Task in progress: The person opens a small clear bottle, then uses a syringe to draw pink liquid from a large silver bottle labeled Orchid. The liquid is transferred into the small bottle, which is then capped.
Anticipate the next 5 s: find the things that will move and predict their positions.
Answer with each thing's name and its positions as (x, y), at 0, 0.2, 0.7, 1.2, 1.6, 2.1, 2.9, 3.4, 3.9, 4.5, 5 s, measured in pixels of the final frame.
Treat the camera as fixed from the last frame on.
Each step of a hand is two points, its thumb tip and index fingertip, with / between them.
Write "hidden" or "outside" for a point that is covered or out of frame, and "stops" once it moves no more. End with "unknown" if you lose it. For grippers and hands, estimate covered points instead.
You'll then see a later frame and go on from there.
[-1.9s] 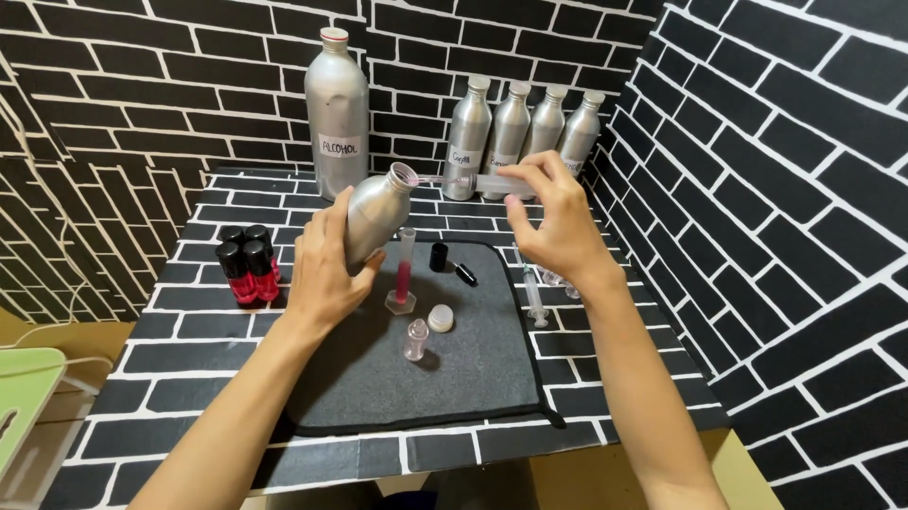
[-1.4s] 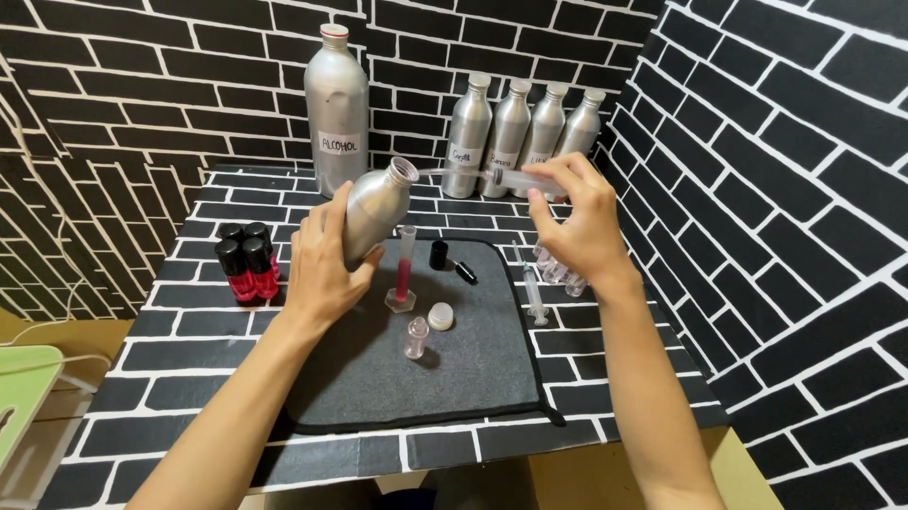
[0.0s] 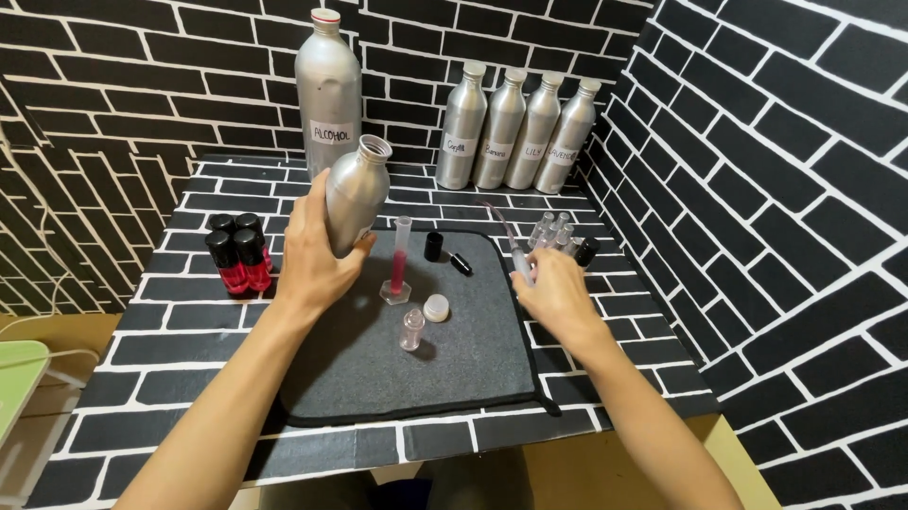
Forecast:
syringe with long needle: (521, 264) (513, 269) (520, 273) hidden hidden hidden hidden (536, 281) stops
small plastic graduated cylinder: (399, 262) (399, 262) (399, 262) (399, 262) (399, 262) (399, 262) (398, 258) (422, 256) (421, 267) stops
round silver-white screw cap: (436, 307) (436, 307) (436, 307) (436, 307) (436, 307) (436, 307) (436, 307) (436, 307) (436, 307) (473, 283) (475, 291)
left hand: (374, 238)/(327, 169) (375, 239)/(328, 168) (375, 241)/(327, 168) (375, 237)/(321, 168) (377, 236)/(316, 172) (348, 222)/(292, 155) (405, 281)/(399, 267) (419, 281)/(418, 261) (406, 290)/(411, 275) (420, 294)/(418, 277) (350, 228)/(303, 211)
right hand: (514, 281)/(526, 273) (506, 287)/(520, 275) (514, 290)/(530, 285) (491, 242)/(502, 238) (459, 273)/(468, 260) (464, 274)/(475, 260) (454, 274)/(452, 255) (421, 264)/(421, 256) (419, 277)/(419, 265) (468, 294)/(478, 277) (471, 307)/(477, 283)

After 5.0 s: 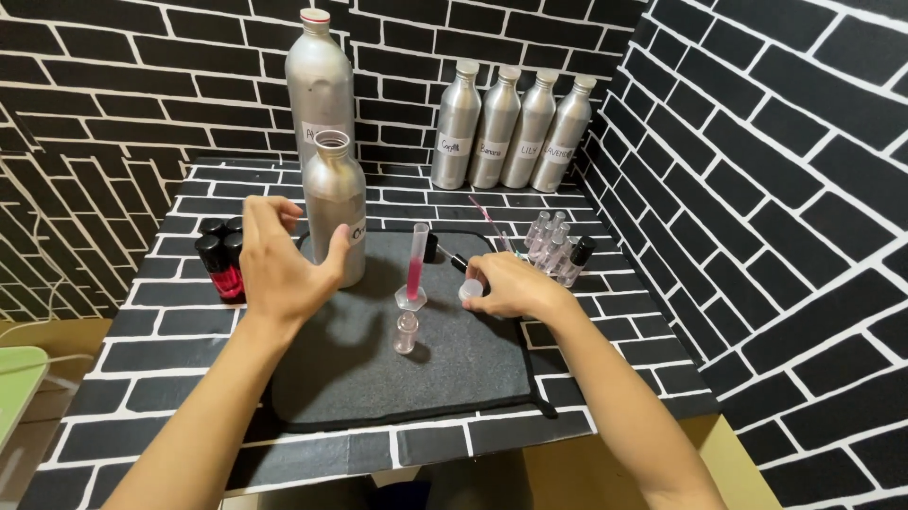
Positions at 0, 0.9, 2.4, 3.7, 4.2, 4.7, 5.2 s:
small plastic graduated cylinder: (416, 266) (415, 267) (452, 234) (440, 249) stops
small clear glass bottle: (406, 333) (406, 333) (382, 278) (391, 283) (390, 288) stops
left hand: (341, 230)/(293, 214) (360, 241)/(308, 187) (391, 293)/(389, 267) (391, 281)/(402, 263) (391, 284)/(404, 268) stops
right hand: (466, 308)/(473, 284) (416, 294)/(418, 260) (437, 256)/(442, 243) (452, 259)/(441, 243) (457, 250)/(448, 240) (460, 247)/(452, 238) (461, 243)/(453, 238)

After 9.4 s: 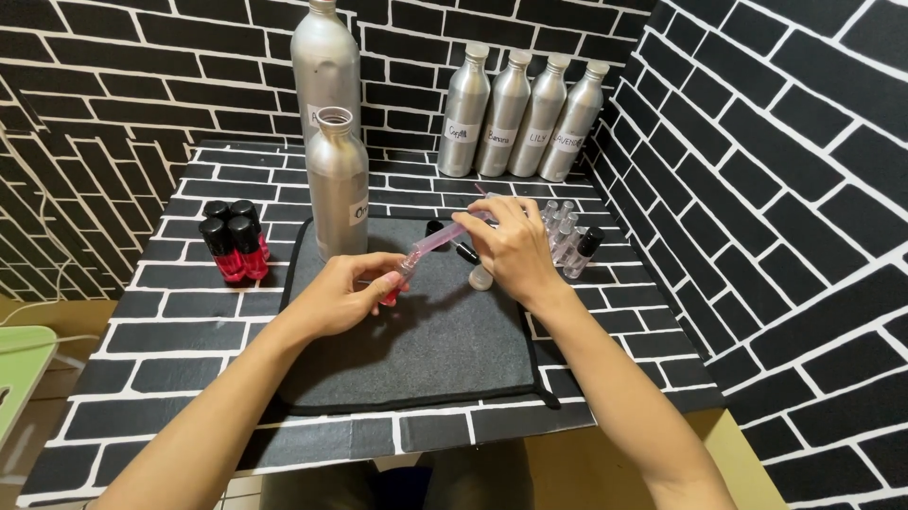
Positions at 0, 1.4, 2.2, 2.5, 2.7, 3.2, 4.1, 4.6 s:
small plastic graduated cylinder: (450, 231) (451, 231) (451, 231) (465, 219) (474, 208) (471, 221) (441, 247) (426, 254)
small clear glass bottle: (397, 280) (399, 281) (400, 283) (401, 276) (404, 283) (412, 316) (413, 324) (413, 324)
left hand: (398, 276)/(412, 263) (400, 276)/(414, 263) (401, 279)/(415, 263) (402, 280)/(409, 261) (407, 286)/(410, 265) (420, 327)/(425, 304) (365, 234)/(339, 193) (371, 218)/(290, 156)
right hand: (469, 227)/(461, 222) (471, 224)/(461, 218) (474, 224)/(459, 217) (465, 231)/(460, 210) (466, 229)/(469, 201) (455, 238)/(459, 218) (426, 269)/(434, 256) (407, 279)/(411, 265)

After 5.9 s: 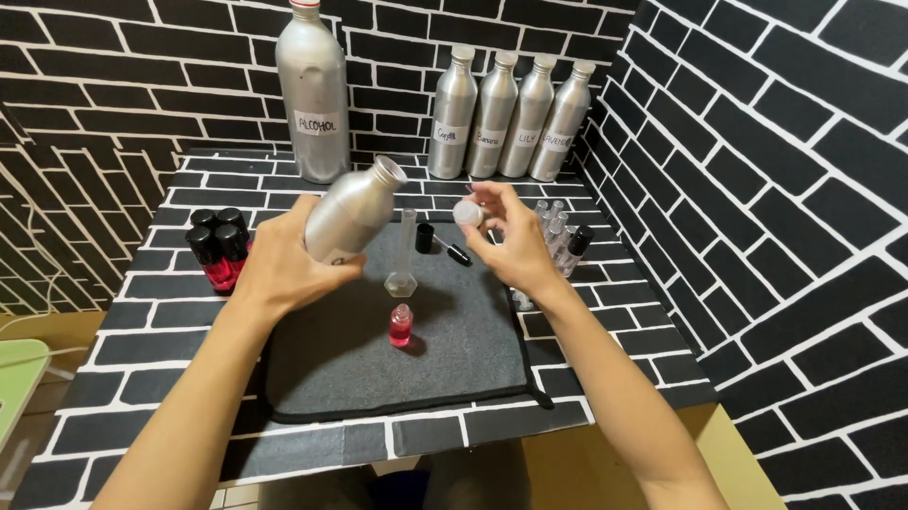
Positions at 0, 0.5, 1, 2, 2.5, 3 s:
silver bottle labeled Orchid: (349, 215) (371, 245) (379, 259) (389, 270) stops
round silver-white screw cap: (467, 214) (454, 215) (437, 229) (452, 243) (444, 239) (450, 248)
left hand: (367, 263)/(328, 220) (370, 299)/(348, 242) (373, 311)/(354, 257) (381, 323)/(362, 271) (371, 319)/(360, 267) (375, 326)/(363, 274)
right hand: (464, 229)/(473, 186) (453, 232)/(462, 195) (438, 243)/(435, 207) (448, 255)/(448, 226) (455, 251)/(444, 222) (448, 247)/(451, 240)

